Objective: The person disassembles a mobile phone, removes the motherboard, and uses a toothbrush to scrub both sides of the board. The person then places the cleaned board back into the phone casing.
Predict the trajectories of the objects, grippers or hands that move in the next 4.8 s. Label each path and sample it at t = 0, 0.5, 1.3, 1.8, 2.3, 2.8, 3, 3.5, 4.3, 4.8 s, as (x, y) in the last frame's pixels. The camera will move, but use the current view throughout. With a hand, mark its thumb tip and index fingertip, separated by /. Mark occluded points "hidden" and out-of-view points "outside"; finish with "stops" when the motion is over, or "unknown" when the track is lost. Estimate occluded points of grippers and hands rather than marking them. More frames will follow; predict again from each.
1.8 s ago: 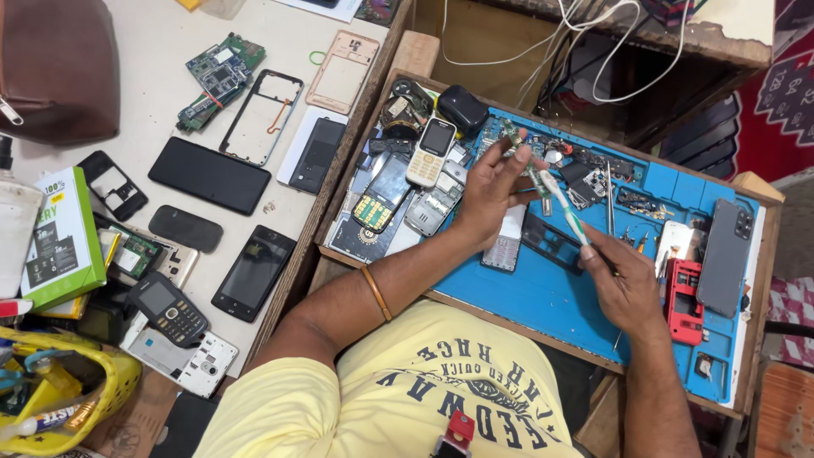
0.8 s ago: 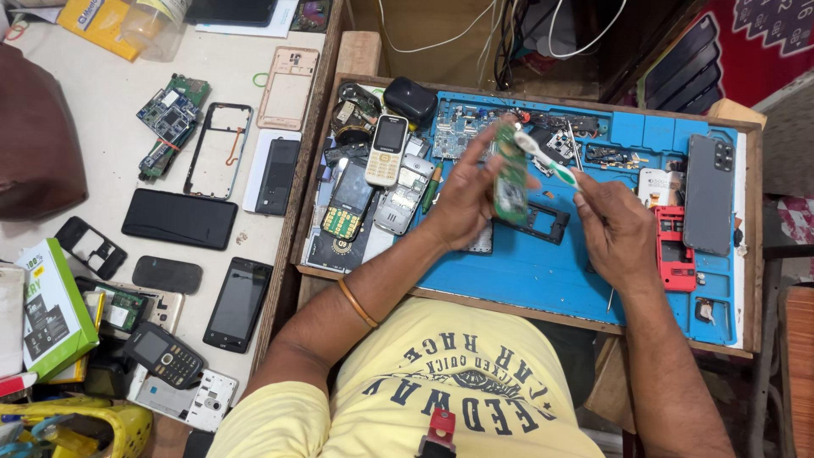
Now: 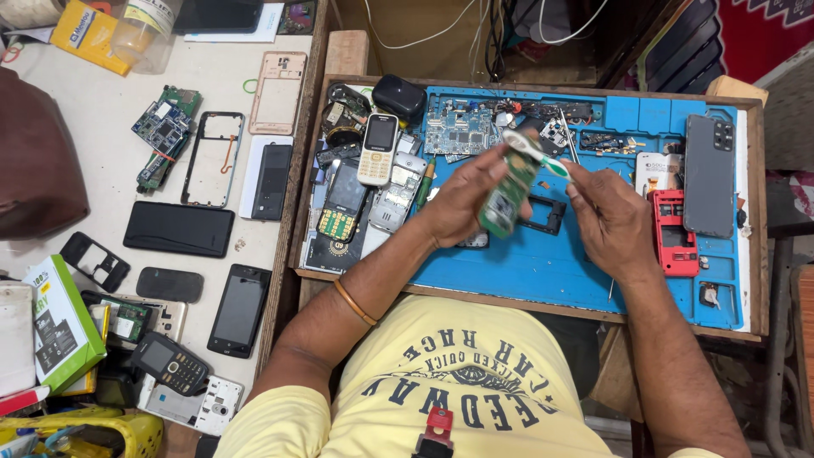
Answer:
green phone motherboard: (510, 186) (485, 144) (501, 164) (485, 146) (490, 149) (490, 149) (487, 147) (481, 143) stops
white and green toothbrush: (555, 167) (545, 172) (548, 173) (542, 178) (534, 184) (528, 191) (518, 197) (525, 194) (519, 195) (529, 195)
left hand: (502, 167)/(528, 133) (473, 138)/(486, 114) (479, 157)/(516, 142) (462, 141)/(504, 130) (464, 137)/(513, 134) (465, 138)/(513, 137) (463, 136)/(511, 135) (458, 132)/(501, 129) (462, 133)/(507, 133) (457, 133)/(497, 129)
right hand: (572, 189)/(567, 158) (565, 193)/(555, 165) (564, 193)/(556, 166) (562, 195)/(551, 171) (555, 202)/(544, 175) (548, 208)/(537, 185) (543, 214)/(528, 190) (557, 206)/(540, 184) (549, 206)/(534, 183) (556, 208)/(541, 186)

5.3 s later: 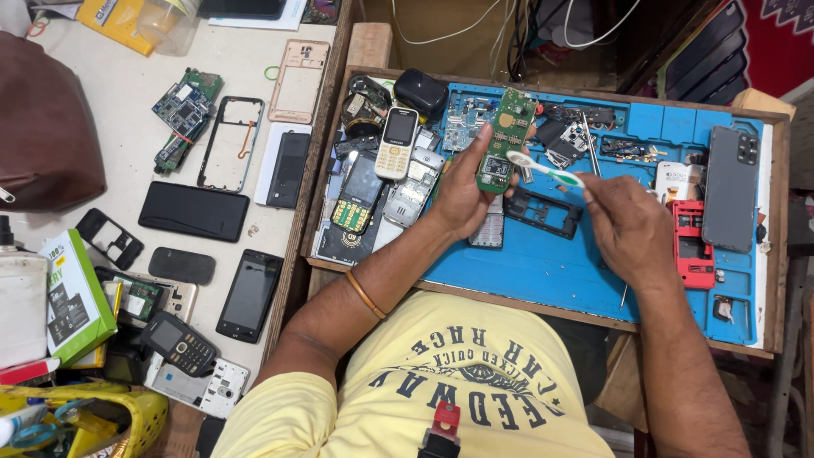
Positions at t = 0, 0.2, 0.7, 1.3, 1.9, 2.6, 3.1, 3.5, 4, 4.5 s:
green phone motherboard: (505, 141) (508, 143) (517, 151) (519, 157) (527, 169) (519, 160) stops
white and green toothbrush: (565, 178) (549, 191) (556, 181) (563, 176) (576, 168) (572, 168) (564, 176) (573, 165) (578, 169) (588, 162)
left hand: (482, 127)/(528, 129) (484, 129)/(528, 131) (494, 134)/(542, 144) (493, 138)/(543, 146) (507, 150)/(546, 169) (495, 142)/(532, 164) (508, 150)/(537, 174) (506, 154)/(539, 158) stops
right hand: (587, 193)/(579, 174) (575, 205)/(565, 182) (576, 196)/(569, 173) (582, 192)/(576, 170) (592, 186)/(590, 165) (587, 188)/(587, 167) (578, 198)/(577, 174) (580, 196)/(584, 175) (593, 193)/(590, 182) (600, 187)/(596, 179)

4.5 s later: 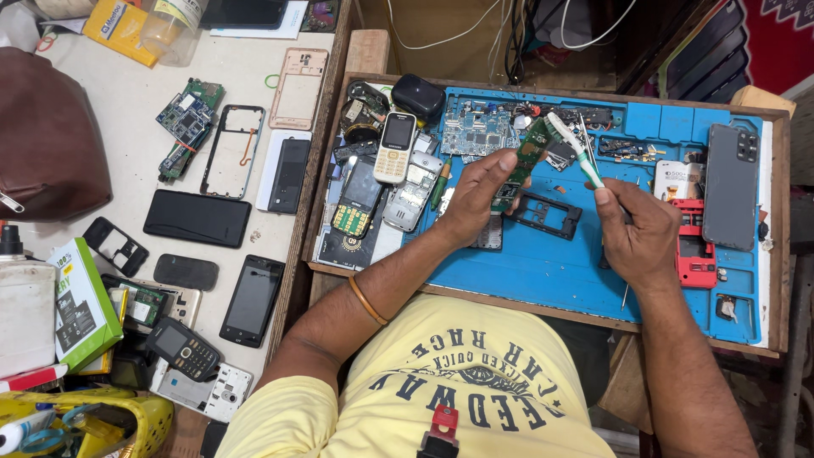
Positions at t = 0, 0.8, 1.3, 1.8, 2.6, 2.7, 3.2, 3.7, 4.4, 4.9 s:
green phone motherboard: (521, 165) (525, 162) (524, 164) (514, 156) (515, 157) (514, 157) (510, 157) (527, 169) (499, 148) (517, 161)
white and green toothbrush: (586, 164) (602, 156) (583, 161) (584, 163) (568, 181) (579, 164) (576, 167) (591, 158) (568, 180) (573, 172)
left hand: (507, 160)/(538, 160) (507, 158)/(535, 163) (508, 161)/(538, 164) (501, 150)/(531, 156) (501, 151)/(528, 160) (501, 151)/(530, 157) (489, 139)/(534, 150) (503, 147)/(551, 164) (475, 133)/(518, 140) (498, 143)/(537, 161)
right hand: (599, 189)/(595, 180) (610, 184)/(610, 178) (596, 186)/(601, 179) (595, 189)/(599, 180) (586, 198)/(591, 190) (594, 192)/(599, 184) (592, 188)/(599, 180) (603, 183)/(611, 179) (578, 195)/(585, 187) (585, 190)/(592, 179)

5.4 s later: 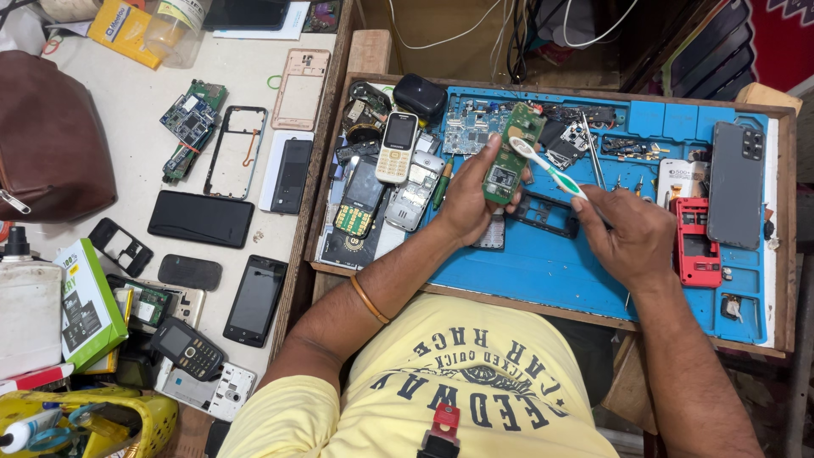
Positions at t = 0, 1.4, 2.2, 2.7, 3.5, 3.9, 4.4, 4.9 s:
green phone motherboard: (513, 154) (495, 144) (556, 206) (561, 171) (512, 148) (503, 145) (541, 191) (528, 172)
white and green toothbrush: (565, 181) (551, 191) (633, 150) (583, 145) (555, 158) (557, 179) (581, 175) (576, 176)
left hand: (492, 138)/(531, 154) (472, 129)/(518, 136) (547, 187)/(565, 208) (527, 175)/(551, 176) (500, 146)/(520, 123) (478, 130)/(523, 142) (521, 165)/(548, 193) (505, 149)/(534, 173)
right hand: (577, 199)/(584, 188) (569, 208)/(577, 197) (624, 185)/(635, 159) (604, 186)/(598, 198) (575, 190)/(561, 185) (572, 199)/(570, 174) (593, 187)/(597, 171) (587, 191)/(592, 177)

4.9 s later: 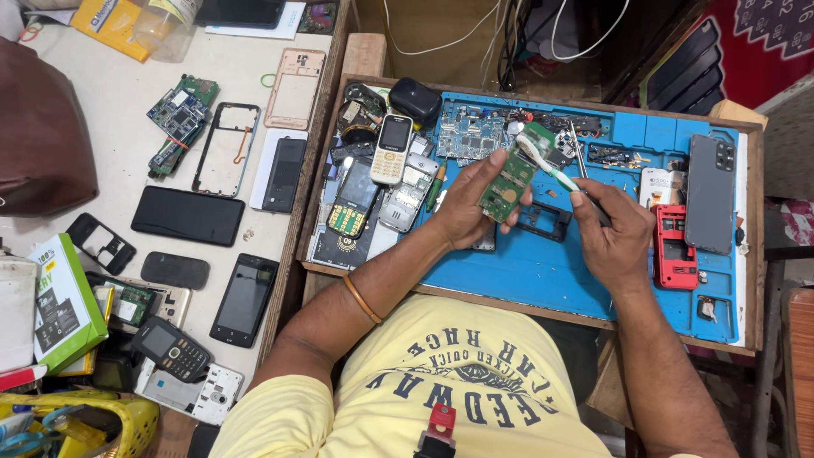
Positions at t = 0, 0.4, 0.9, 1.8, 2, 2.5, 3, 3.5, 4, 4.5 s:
green phone motherboard: (516, 174) (521, 177) (496, 149) (505, 155) (507, 156) (497, 149) (500, 145) (507, 161) (501, 152) (525, 183)
white and green toothbrush: (562, 179) (562, 179) (535, 199) (534, 209) (532, 212) (542, 199) (551, 191) (544, 200) (543, 204) (563, 178)
left hand: (495, 152)/(522, 176) (502, 160)/(531, 176) (474, 136)/(508, 144) (479, 136)/(516, 148) (485, 138)/(517, 151) (473, 135)/(507, 129) (489, 141)/(506, 117) (487, 141)/(519, 132) (486, 135)/(489, 104) (516, 158)/(536, 126)
right hand: (572, 194)/(577, 180) (573, 193)/(577, 180) (551, 212)/(546, 200) (553, 218)/(543, 211) (551, 220)/(540, 214) (566, 211)/(561, 203) (571, 206)/(557, 187) (560, 213)/(547, 195) (556, 220)/(546, 196) (570, 201)/(574, 165)

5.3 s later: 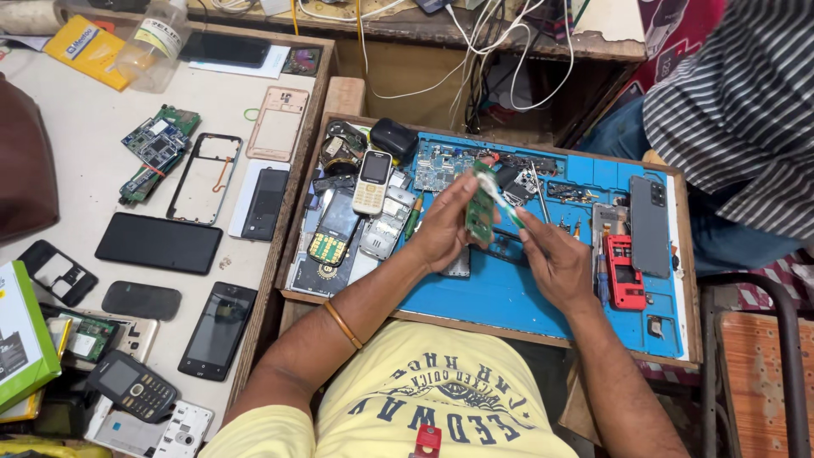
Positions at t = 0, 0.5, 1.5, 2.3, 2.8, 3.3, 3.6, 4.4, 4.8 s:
green phone motherboard: (480, 205) (467, 204) (493, 232) (463, 188) (469, 195) (456, 185) (447, 183) (471, 200) (477, 206)
white and green toothbrush: (511, 215) (528, 206) (516, 215) (509, 224) (491, 244) (500, 238) (493, 244) (496, 237) (517, 220)
left hand: (471, 180)/(493, 161) (458, 177)/(490, 159) (491, 200)/(518, 188) (445, 169)/(486, 172) (447, 173)/(495, 185) (431, 164)/(478, 171) (423, 162)/(471, 169) (452, 174)/(483, 156) (460, 177)/(491, 160)
right hand: (521, 235)/(521, 206) (538, 226)/(540, 200) (525, 233)/(527, 208) (520, 240)/(520, 214) (503, 256)/(494, 234) (514, 251)/(506, 228) (506, 259)/(500, 236) (508, 247)/(506, 222) (523, 235)/(524, 209)

